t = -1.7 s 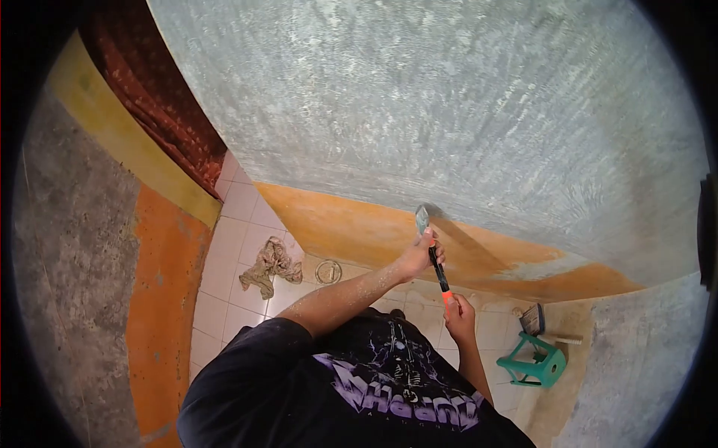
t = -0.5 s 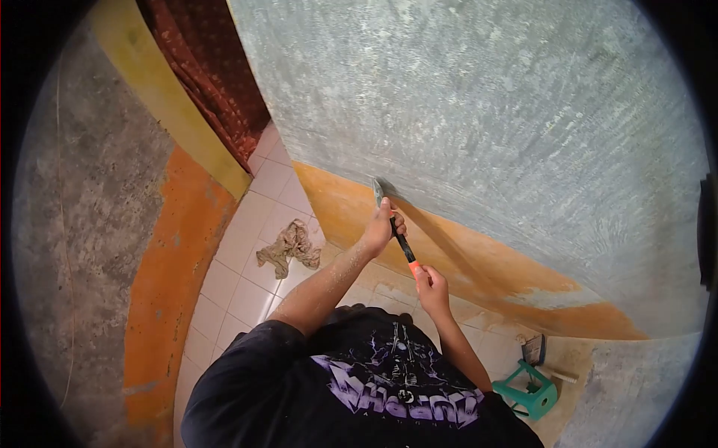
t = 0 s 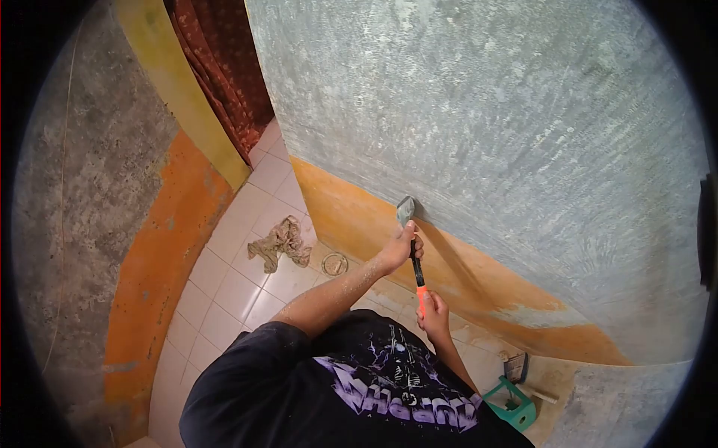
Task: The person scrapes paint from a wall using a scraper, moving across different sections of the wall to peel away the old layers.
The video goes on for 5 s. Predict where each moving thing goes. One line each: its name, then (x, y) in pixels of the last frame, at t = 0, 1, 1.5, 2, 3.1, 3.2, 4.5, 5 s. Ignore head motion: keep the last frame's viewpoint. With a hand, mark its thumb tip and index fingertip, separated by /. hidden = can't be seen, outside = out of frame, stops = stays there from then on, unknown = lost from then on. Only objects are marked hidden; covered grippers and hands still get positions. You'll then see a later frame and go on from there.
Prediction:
scraper with black and orange handle: (415, 260) (402, 255) (375, 242) (372, 241) (364, 230) (359, 228) (315, 207) (295, 190)
left hand: (410, 221)/(416, 232) (399, 216)/(404, 229) (373, 204)/(379, 218) (371, 202)/(376, 216) (358, 190)/(363, 205) (354, 189)/(360, 203) (307, 170)/(314, 183) (287, 157)/(295, 170)
right hand: (427, 292)/(420, 299) (409, 288)/(404, 292) (383, 279)/(381, 283) (377, 278)/(373, 281) (374, 265)/(372, 272) (371, 263)/(368, 269) (326, 243)/(326, 252) (302, 220)/(310, 229)

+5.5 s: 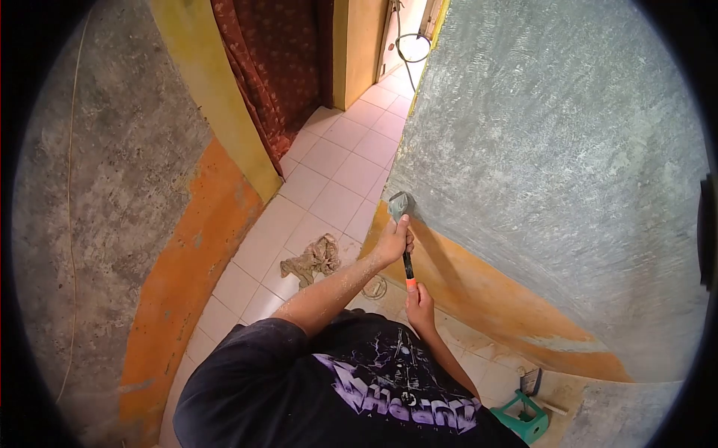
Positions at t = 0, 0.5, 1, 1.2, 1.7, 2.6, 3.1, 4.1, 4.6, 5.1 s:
scraper with black and orange handle: (406, 253) (399, 250) (400, 253) (397, 249) (397, 249) (408, 272) (475, 340) (553, 374) (575, 406) (598, 400)
left hand: (406, 215)/(406, 226) (398, 209)/(401, 221) (398, 213)/(402, 225) (398, 210)/(401, 222) (397, 208)/(401, 220) (403, 235)/(409, 247) (483, 313)/(484, 324) (572, 356)/(566, 365) (591, 393)/(586, 399) (614, 386)/(608, 393)
right hand: (411, 285)/(409, 295) (403, 285)/(405, 293) (400, 290)/(401, 298) (402, 287)/(404, 296) (403, 284)/(405, 293) (417, 309)/(416, 316) (472, 369)/(469, 371) (536, 399)/(531, 397) (558, 424)/(553, 423) (583, 415)/(580, 413)

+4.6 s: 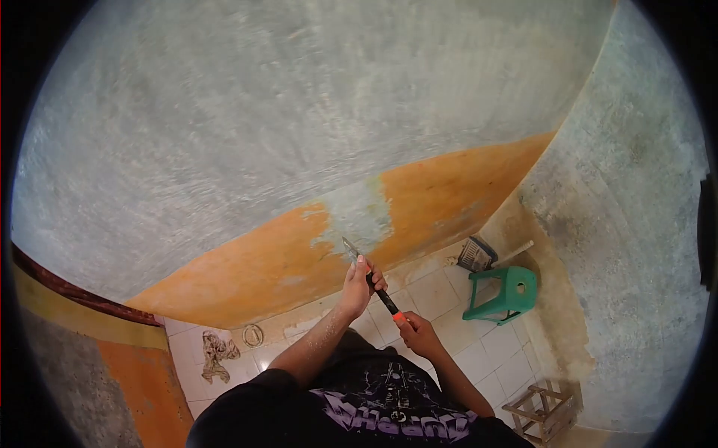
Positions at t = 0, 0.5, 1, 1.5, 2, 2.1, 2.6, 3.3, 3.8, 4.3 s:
scraper with black and orange handle: (376, 286) (446, 229) (486, 191) (490, 176) (491, 177) (491, 176) (495, 173) (512, 169) (523, 168) (521, 166)
left hand: (360, 255)/(372, 265) (438, 190)/(448, 204) (489, 156)/(494, 173) (495, 146)/(498, 162) (494, 147)/(497, 163) (493, 148)/(496, 163) (499, 145)/(501, 160) (513, 143)/(516, 156) (522, 142)/(524, 155) (522, 141)/(524, 154)
right hand: (398, 321)/(396, 323) (450, 265)/(444, 268) (487, 219)/(476, 219) (490, 201)/(477, 201) (492, 202)/(478, 202) (493, 201)/(478, 201) (495, 196)/(480, 196) (512, 188)/(499, 188) (526, 186)/(513, 187) (523, 184)/(510, 185)

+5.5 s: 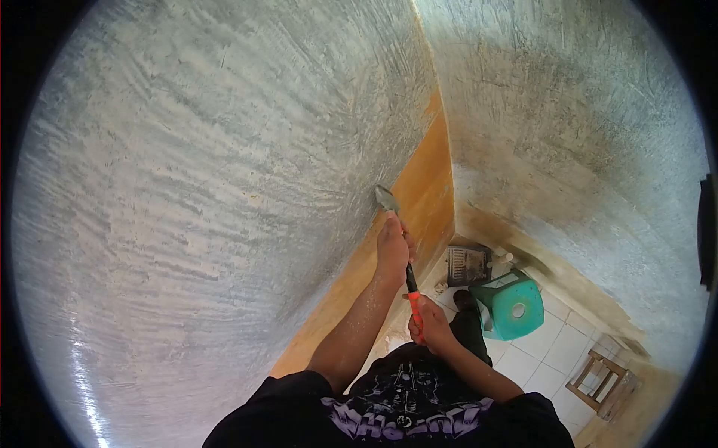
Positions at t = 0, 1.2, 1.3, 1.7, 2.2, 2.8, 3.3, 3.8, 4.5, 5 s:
scraper with black and orange handle: (406, 262) (394, 292) (396, 284) (400, 276) (398, 278) (411, 259) (399, 278) stops
left hand: (388, 213)/(403, 230) (369, 243)/(389, 256) (372, 237)/(391, 251) (375, 231)/(396, 245) (376, 228)/(397, 243) (388, 210)/(407, 224) (375, 228)/(397, 241) (373, 234)/(395, 246) unknown
right hand: (420, 298)/(406, 297) (408, 331)/(405, 316) (411, 325)/(409, 310) (414, 319)/(413, 304) (414, 321)/(411, 308) (427, 301)/(423, 287) (414, 315)/(411, 302) stops

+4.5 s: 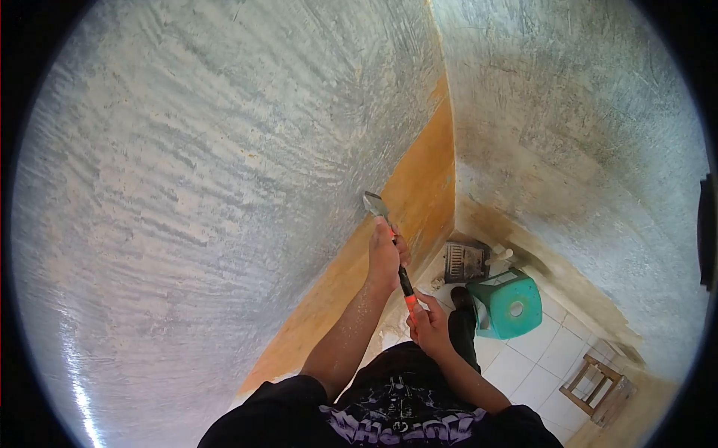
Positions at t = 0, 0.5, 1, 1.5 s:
scraper with black and orange handle: (399, 265) (400, 264) (405, 255) (409, 253)

